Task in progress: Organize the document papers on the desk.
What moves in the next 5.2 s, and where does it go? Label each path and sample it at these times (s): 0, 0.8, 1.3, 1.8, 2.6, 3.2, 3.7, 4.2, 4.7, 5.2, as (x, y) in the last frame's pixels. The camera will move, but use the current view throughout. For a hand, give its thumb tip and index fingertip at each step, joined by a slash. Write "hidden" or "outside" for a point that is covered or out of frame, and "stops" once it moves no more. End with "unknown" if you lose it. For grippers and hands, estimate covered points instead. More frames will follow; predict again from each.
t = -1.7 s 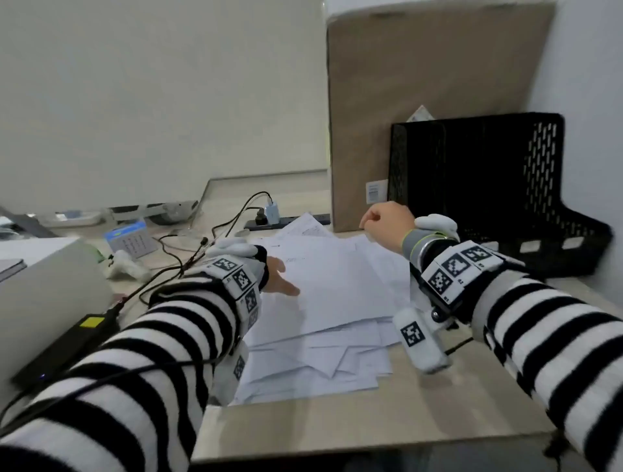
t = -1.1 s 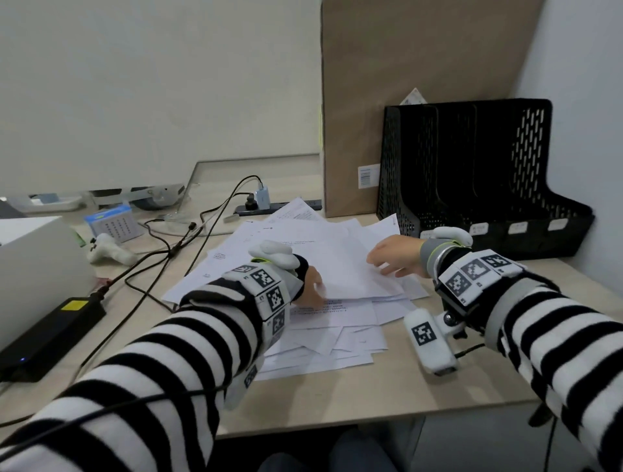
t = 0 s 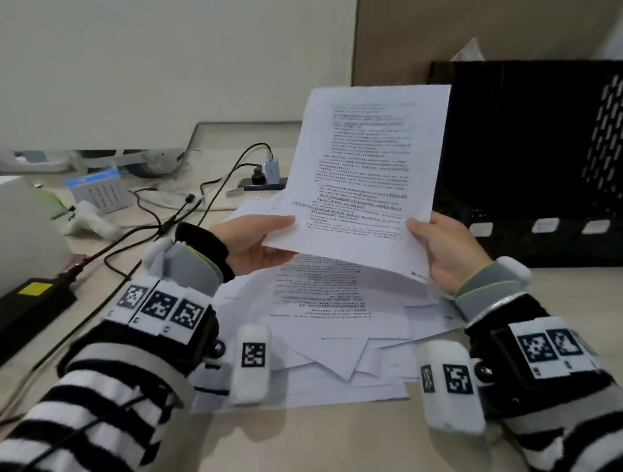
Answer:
printed paper sheet, growing into a sheaf: (365, 175) (261, 198) (269, 200) (219, 191) (288, 143) (291, 139) (219, 176) (275, 209) (296, 211) (307, 241)
printed white paper sheet: (326, 290) (326, 290) (321, 284) (421, 159) (342, 223) (326, 231) (341, 189) (328, 213) (323, 208) hidden
left hand: (293, 222)/(300, 222) (237, 236)/(242, 235) (243, 240)/(251, 227) (216, 230)/(218, 222) (253, 229)/(256, 217) (242, 226)/(244, 221) (209, 206)/(213, 217) (276, 211)/(274, 225) (268, 237)/(270, 228) (271, 261)/(279, 255)
right hand: (406, 221)/(394, 213) (385, 254)/(386, 243) (362, 280)/(357, 268) (420, 207)/(420, 205) (424, 219)/(437, 213) (429, 246)/(429, 233) (420, 242)/(418, 239) (354, 263)/(351, 267) (401, 235)/(398, 237) (381, 257)/(373, 262)

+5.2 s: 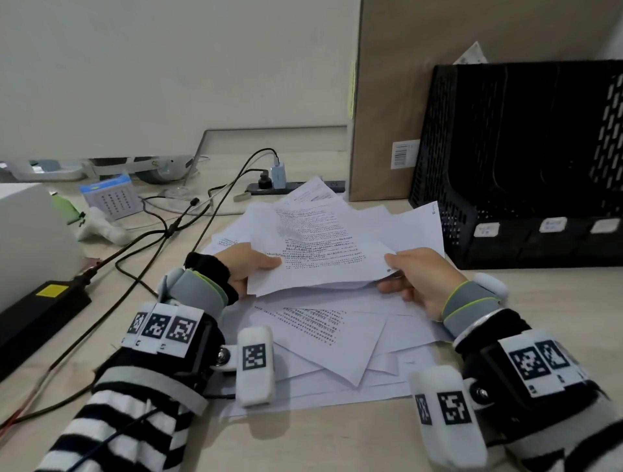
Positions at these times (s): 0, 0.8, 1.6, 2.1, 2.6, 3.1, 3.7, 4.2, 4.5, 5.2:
printed paper sheet, growing into a sheaf: (313, 243) (244, 198) (256, 206) (256, 205) (254, 199) (268, 203) (233, 176) (251, 165) (255, 169) (225, 183)
printed white paper sheet: (341, 297) (341, 297) (348, 268) (353, 273) (418, 121) (341, 215) (304, 193) (344, 221) (355, 227) (327, 192)
left hand: (278, 263)/(286, 258) (236, 241)/(226, 237) (242, 244)/(233, 242) (244, 243)/(235, 242) (248, 233)/(249, 232) (281, 227)/(283, 220) (266, 225)/(264, 215) (258, 220)/(258, 220) (235, 195)/(248, 224) (238, 227)/(241, 213)
right hand: (388, 259)/(380, 263) (385, 252)/(388, 237) (417, 259)/(431, 234) (407, 265)/(407, 253) (443, 206)/(437, 172) (379, 261)/(348, 252) (369, 226)/(363, 242) (428, 244)/(415, 229) (441, 239)/(425, 223) (418, 199)/(402, 203)

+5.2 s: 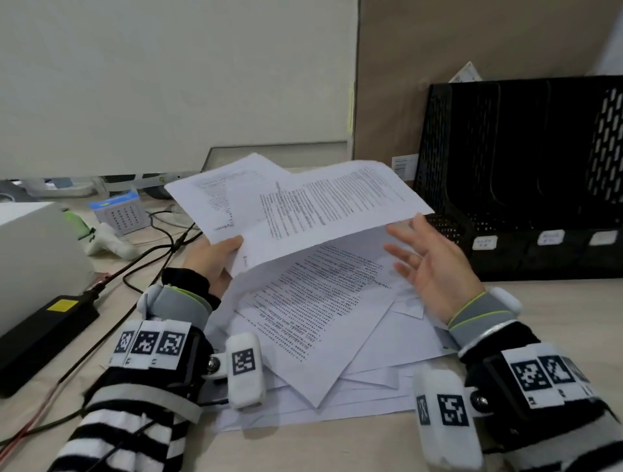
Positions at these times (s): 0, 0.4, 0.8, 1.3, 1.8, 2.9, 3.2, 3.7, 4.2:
printed paper sheet, growing into a sheaf: (229, 200) (273, 186) (274, 230) (270, 253) (262, 255) (285, 251) (327, 216) (319, 190) (263, 197)
printed white paper sheet: (326, 209) (380, 217) (372, 235) (375, 225) (371, 235) (355, 230) hidden hidden hidden
left hand: (242, 241)/(244, 228) (269, 248)/(277, 243) (249, 236)/(260, 261) (265, 253)/(269, 263) (262, 255)/(265, 267) (290, 269)/(286, 272) (273, 256)/(279, 247) (287, 249)/(291, 243) (251, 253)/(253, 247)
right hand: (415, 214)/(400, 218) (421, 244)/(416, 245) (416, 246)/(414, 252) (418, 245)/(412, 247) (417, 241)/(417, 249) (393, 262)/(384, 256) (390, 248)/(398, 239) (385, 251)/(390, 264) (406, 270)/(412, 250)

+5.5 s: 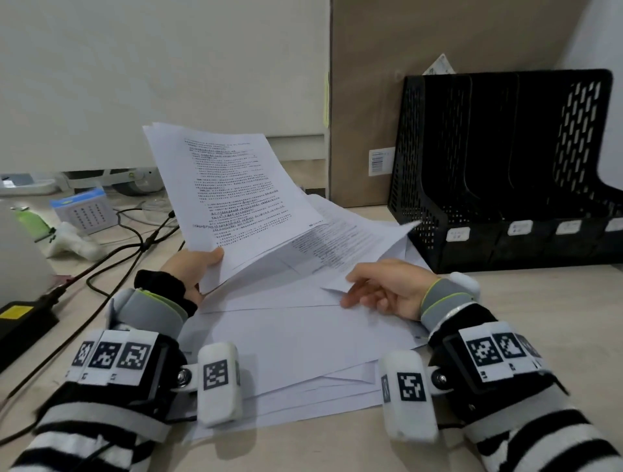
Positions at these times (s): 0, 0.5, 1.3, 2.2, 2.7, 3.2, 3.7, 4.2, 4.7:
printed paper sheet, growing into a sheaf: (232, 200) (226, 193) (220, 192) (283, 183) (290, 178) (239, 169) (243, 168) (248, 180) (227, 174)
printed white paper sheet: (336, 248) (340, 245) (323, 184) (300, 186) hidden hidden hidden hidden hidden
printed white paper sheet: (282, 294) (282, 294) (282, 294) (282, 294) (282, 294) (282, 294) (306, 269) (296, 284) (353, 194)
left hand: (222, 251)/(224, 246) (216, 247)/(216, 244) (229, 231)/(235, 221) (257, 247)/(262, 229) (265, 243)/(263, 232) (232, 237)/(228, 221) (234, 237)/(230, 224) (234, 243)/(230, 231) (224, 238)/(217, 228)
right hand: (347, 278)/(354, 286) (374, 267)/(378, 264) (352, 239)/(352, 242) (371, 238)/(372, 245) (360, 238)/(359, 236) (372, 246)/(384, 239) (357, 274)/(382, 250) (350, 295)/(371, 241) (405, 233)/(394, 224)

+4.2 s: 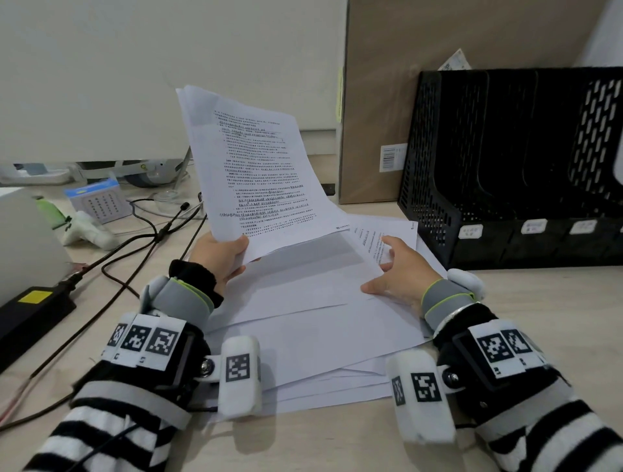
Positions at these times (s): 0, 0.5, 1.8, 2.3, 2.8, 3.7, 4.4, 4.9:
printed paper sheet, growing into a sheaf: (261, 173) (240, 167) (241, 154) (254, 177) (267, 144) (215, 178) (261, 177) (278, 179)
printed white paper sheet: (307, 277) (364, 189) (319, 207) (376, 197) (319, 200) (356, 171) (310, 191) (295, 193)
left hand: (245, 235)/(241, 224) (235, 230)/(228, 220) (247, 239)/(247, 224) (244, 210)/(253, 213) (270, 237)/(266, 221) (202, 219)/(201, 213) (269, 216)/(267, 213) (265, 229)/(262, 217)
right hand: (360, 289)/(382, 237) (416, 229)/(405, 219) (378, 233)/(378, 235) (364, 234)/(358, 242) (359, 231)/(353, 249) (390, 238)/(388, 230) (329, 259)/(322, 280) (389, 222)/(390, 233)

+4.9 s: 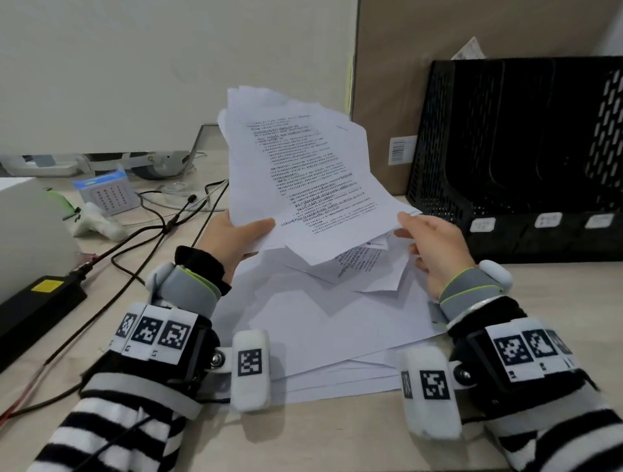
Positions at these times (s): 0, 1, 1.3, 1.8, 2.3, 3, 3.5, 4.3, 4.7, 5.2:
printed paper sheet, growing into a sheaf: (287, 170) (305, 190) (306, 198) (308, 200) (327, 199) (328, 206) (328, 200) (256, 165) (177, 173) (268, 187)
printed white paper sheet: (311, 180) (340, 185) (340, 194) (337, 197) (341, 193) hidden hidden hidden hidden hidden
printed white paper sheet: (355, 265) (355, 265) (355, 265) (355, 265) (355, 265) (355, 265) (355, 265) (345, 238) (393, 151) (330, 186)
left hand: (274, 220)/(271, 208) (247, 192)/(269, 208) (272, 225)/(274, 218) (269, 229)/(271, 217) (284, 233)/(282, 223) (279, 244)/(289, 240) (282, 243)/(292, 237) (241, 220)/(241, 208) (205, 223)/(204, 213) (279, 216)/(287, 212)
right hand: (399, 215)/(400, 225) (387, 230)/(381, 225) (379, 231)/(369, 223) (382, 230)/(381, 229) (385, 233)/(378, 223) (373, 240)/(368, 221) (378, 225)/(368, 210) (396, 257)/(404, 254) (410, 212)/(419, 211) (364, 227)/(363, 237)

